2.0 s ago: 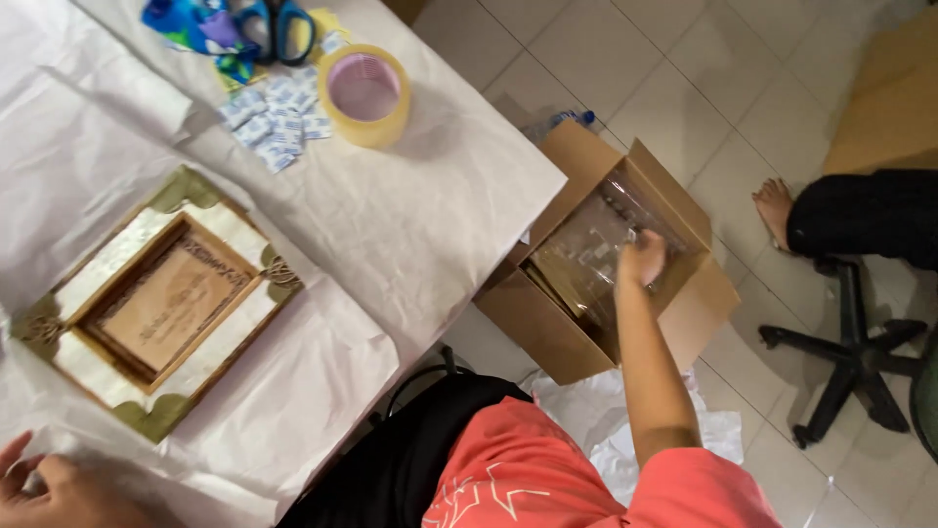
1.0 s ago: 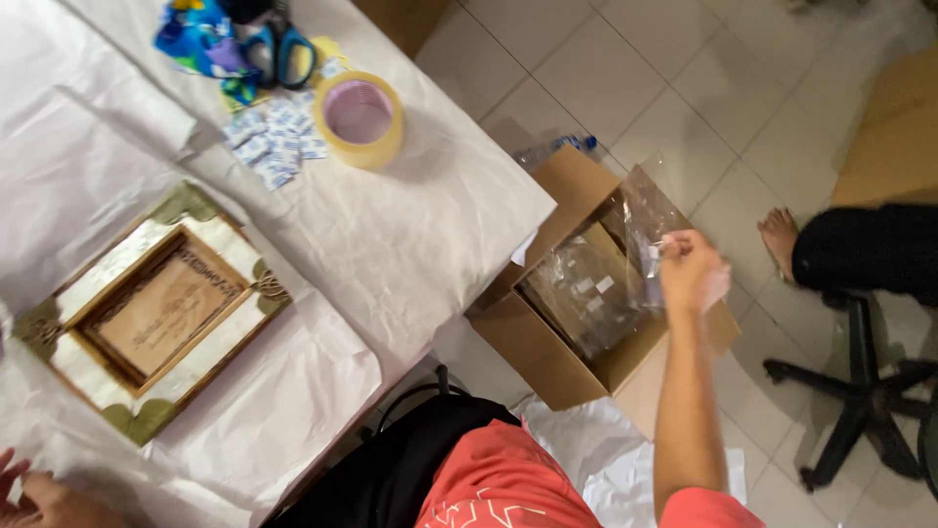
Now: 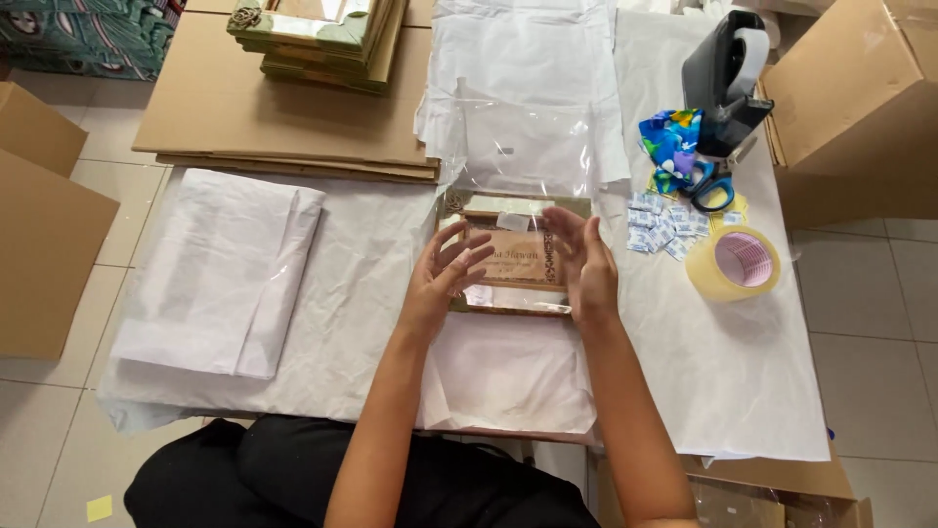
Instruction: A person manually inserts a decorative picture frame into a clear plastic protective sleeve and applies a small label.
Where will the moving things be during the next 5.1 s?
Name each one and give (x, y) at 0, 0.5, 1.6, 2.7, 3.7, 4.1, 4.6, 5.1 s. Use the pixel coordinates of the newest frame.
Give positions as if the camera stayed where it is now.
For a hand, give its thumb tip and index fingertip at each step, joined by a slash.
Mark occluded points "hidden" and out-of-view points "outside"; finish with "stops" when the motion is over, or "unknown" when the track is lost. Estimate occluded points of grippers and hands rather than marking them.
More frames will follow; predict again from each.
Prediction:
decorative picture frame with green corners: (514, 254) (515, 253) (560, 250) (619, 306) (522, 376) (534, 362) (566, 348) (584, 315)
clear plastic sleeve: (520, 191) (494, 186) (424, 174) (409, 184) (400, 189) (426, 198) (383, 185) (383, 186)
left hand: (466, 254)/(463, 220) (458, 248)/(427, 207) (472, 286)/(408, 210) (458, 266)/(423, 228) (435, 256)/(426, 236) (437, 266)/(429, 235) (423, 257)/(415, 227) (415, 255)/(402, 228)
right hand: (599, 218)/(559, 207) (567, 269)/(589, 235) (643, 253)/(644, 241) (651, 389)/(653, 341) (564, 484)/(536, 425) (566, 423)/(545, 405) (574, 418)/(586, 380) (613, 380)/(610, 353)

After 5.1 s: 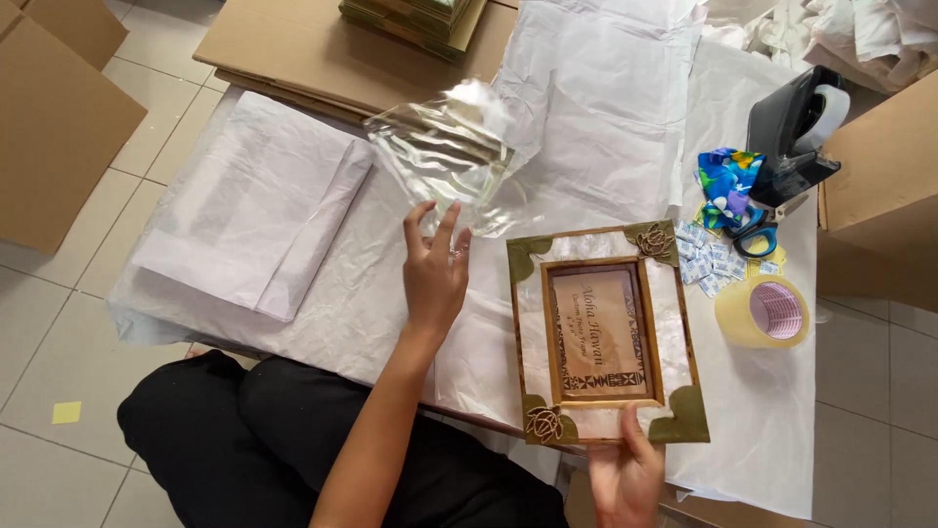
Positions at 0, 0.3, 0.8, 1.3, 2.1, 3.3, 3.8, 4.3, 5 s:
decorative picture frame with green corners: (602, 333) (583, 329) (570, 323) (557, 321) (580, 297) (588, 318) (593, 326) (596, 326) (602, 324)
clear plastic sleeve: (451, 158) (469, 166) (479, 171) (490, 163) (546, 108) (469, 140) (470, 166) (478, 163) (537, 133)
left hand: (465, 236)/(460, 205) (472, 239)/(474, 213) (475, 243)/(433, 203) (485, 238)/(495, 228) (543, 247)/(566, 213) (527, 308)/(538, 257) (534, 319)/(544, 266) (540, 322)/(542, 271) (714, 287)/(696, 284)
right hand: (634, 404)/(632, 376) (615, 394)/(606, 367) (598, 389)/(597, 362) (580, 390)/(588, 360) (739, 263)/(707, 225) (742, 291)/(722, 272) (745, 289)/(705, 287) (744, 303)/(722, 307) (741, 299)/(717, 299)

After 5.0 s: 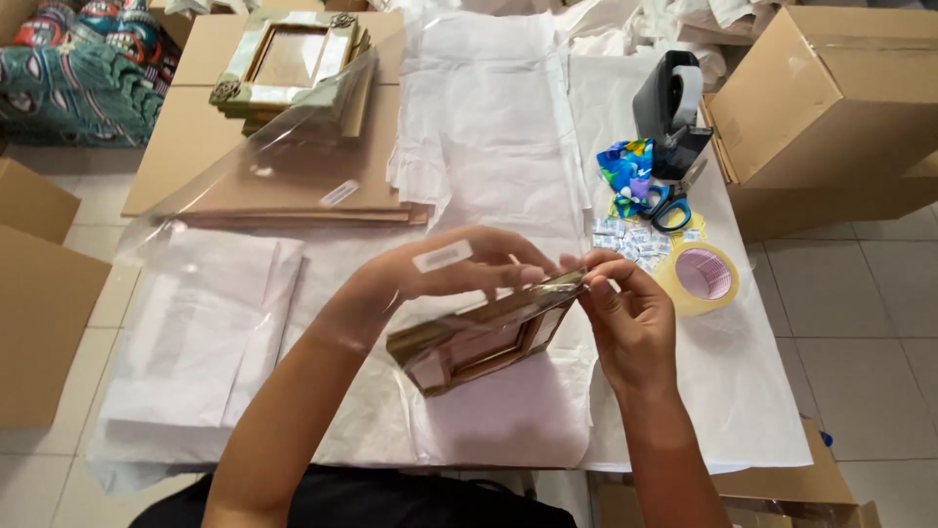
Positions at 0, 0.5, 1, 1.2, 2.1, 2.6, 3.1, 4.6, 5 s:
decorative picture frame with green corners: (487, 337) (480, 339) (477, 336) (477, 335) (480, 329) (483, 332) (482, 326) (472, 357) (494, 341)
clear plastic sleeve: (374, 198) (371, 266) (362, 204) (362, 203) (373, 198) (375, 203) (362, 205) (529, 353) (526, 333)
left hand: (542, 281)/(552, 278) (523, 263)/(546, 253) (549, 264)/(563, 234) (554, 257)/(567, 233) (566, 262)/(569, 241) (571, 272)/(576, 253) (564, 250)/(579, 259) (433, 380)/(443, 348) (428, 394)/(440, 358)
right hand: (599, 278)/(588, 283) (592, 282)/(586, 287) (584, 281)/(575, 285) (585, 280)/(577, 283) (590, 283)/(584, 296) (590, 283)/(587, 289) (579, 284)/(588, 273) (587, 303)/(581, 267) (607, 297)/(598, 260)

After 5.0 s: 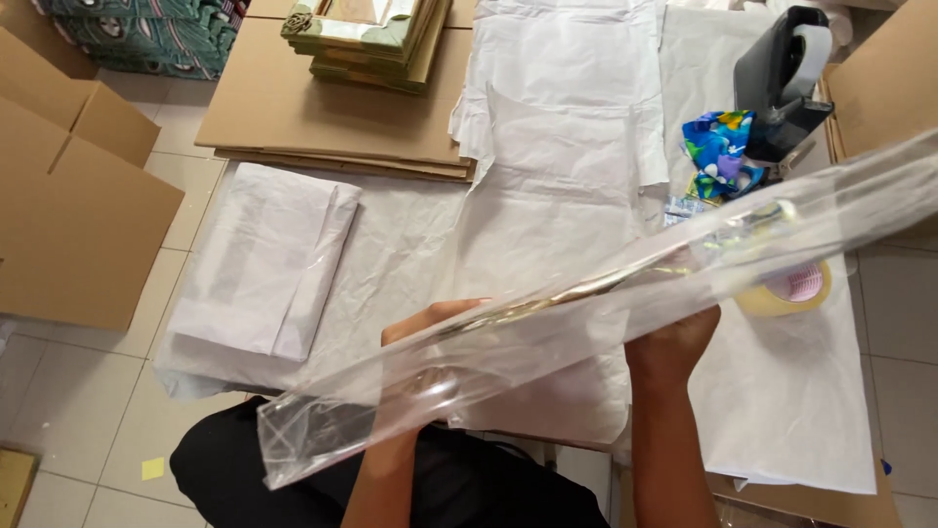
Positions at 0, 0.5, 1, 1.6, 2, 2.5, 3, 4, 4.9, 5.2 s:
decorative picture frame with green corners: (550, 312) (551, 303) (544, 313) (540, 316) (538, 322) (536, 321) (536, 326) (552, 291) (569, 231) (568, 220)
clear plastic sleeve: (586, 308) (588, 292) (578, 251) (523, 246) (528, 274) (554, 248) (571, 307) (559, 279) (569, 231) (568, 220)
left hand: (476, 357)/(492, 322) (488, 349)/(496, 309) (498, 343)/(497, 312) (492, 344)/(492, 311) (483, 354)/(472, 318) (485, 362)/(475, 328) (486, 374)/(474, 356) (467, 338)/(461, 331) (500, 257)/(497, 253) (498, 258)/(493, 254)
right hand: (682, 281)/(675, 239) (667, 276)/(657, 260) (666, 256)/(649, 250) (682, 267)/(657, 258) (666, 278)/(650, 288) (644, 296)/(634, 295) (613, 317)/(613, 309) (604, 305)/(608, 294) (603, 270)/(610, 262) (598, 271)/(602, 264)

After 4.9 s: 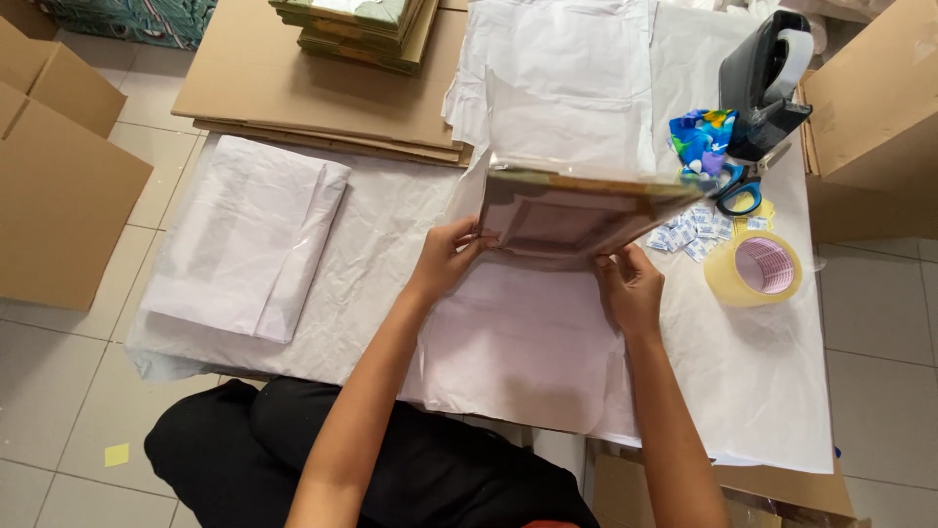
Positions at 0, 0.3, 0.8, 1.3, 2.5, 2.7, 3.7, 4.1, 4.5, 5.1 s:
decorative picture frame with green corners: (569, 216) (566, 205) (565, 203) (565, 208) (532, 184) (527, 203) (524, 209) (516, 206) stops
clear plastic sleeve: (569, 216) (566, 205) (565, 203) (565, 208) (532, 184) (527, 203) (524, 209) stops
small silica gel packet: hidden hidden hidden hidden hidden hidden (672, 232) (645, 229) (563, 263) (542, 232)
left hand: (501, 238)/(498, 234) (496, 240)/(491, 236) (496, 240)/(490, 232) (498, 241)/(492, 232) (494, 192)/(531, 178) (494, 209)/(512, 204) (530, 286)/(533, 256) (522, 270)/(527, 263) (516, 265)/(520, 260) (532, 281)/(541, 252)
right hand: (598, 255)/(605, 248) (593, 257)/(597, 250) (588, 259)/(594, 250) (640, 222)/(647, 202) (516, 242)/(536, 222) (491, 281)/(502, 242) (667, 240)/(677, 219) (648, 228)/(638, 230) (565, 272)/(560, 275) (551, 266)/(546, 248)

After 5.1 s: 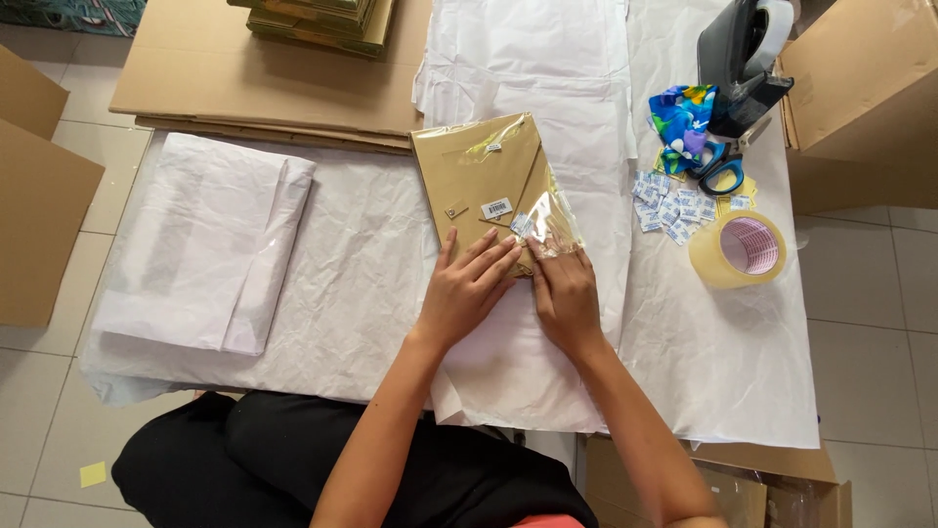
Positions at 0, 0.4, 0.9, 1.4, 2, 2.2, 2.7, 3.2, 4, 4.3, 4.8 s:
decorative picture frame with green corners: (492, 201) (495, 202) (480, 174) (468, 178) (456, 185) (450, 180) (434, 186) (434, 181) (495, 197) (498, 212) (499, 209)
clear plastic sleeve: (495, 204) (495, 202) (480, 174) (468, 178) (456, 185) (450, 180) (434, 186) (434, 181) (495, 197) (498, 212) (502, 211)
small silica gel packet: (523, 227) (529, 229) (491, 224) (471, 235) hidden hidden hidden hidden (519, 237) (530, 247) (525, 240)
left hand: (515, 279)/(523, 249) (483, 249)/(469, 212) (452, 249)/(447, 209) (459, 249)/(455, 200) (482, 273)/(489, 227) (488, 289)/(475, 222) (465, 297)/(455, 254) (455, 291)/(449, 259) (515, 302)/(499, 242) (518, 285)/(517, 258) (516, 283)/(518, 263)
right hand: (534, 263)/(528, 244) (592, 242)/(576, 225) (527, 255)/(545, 227) (502, 264)/(509, 245) (498, 280)/(508, 248) (495, 284)/(503, 243) (484, 284)/(488, 256) (510, 269)/(510, 252) (544, 274)/(587, 238) (548, 269)/(575, 254) (522, 280)/(528, 267)

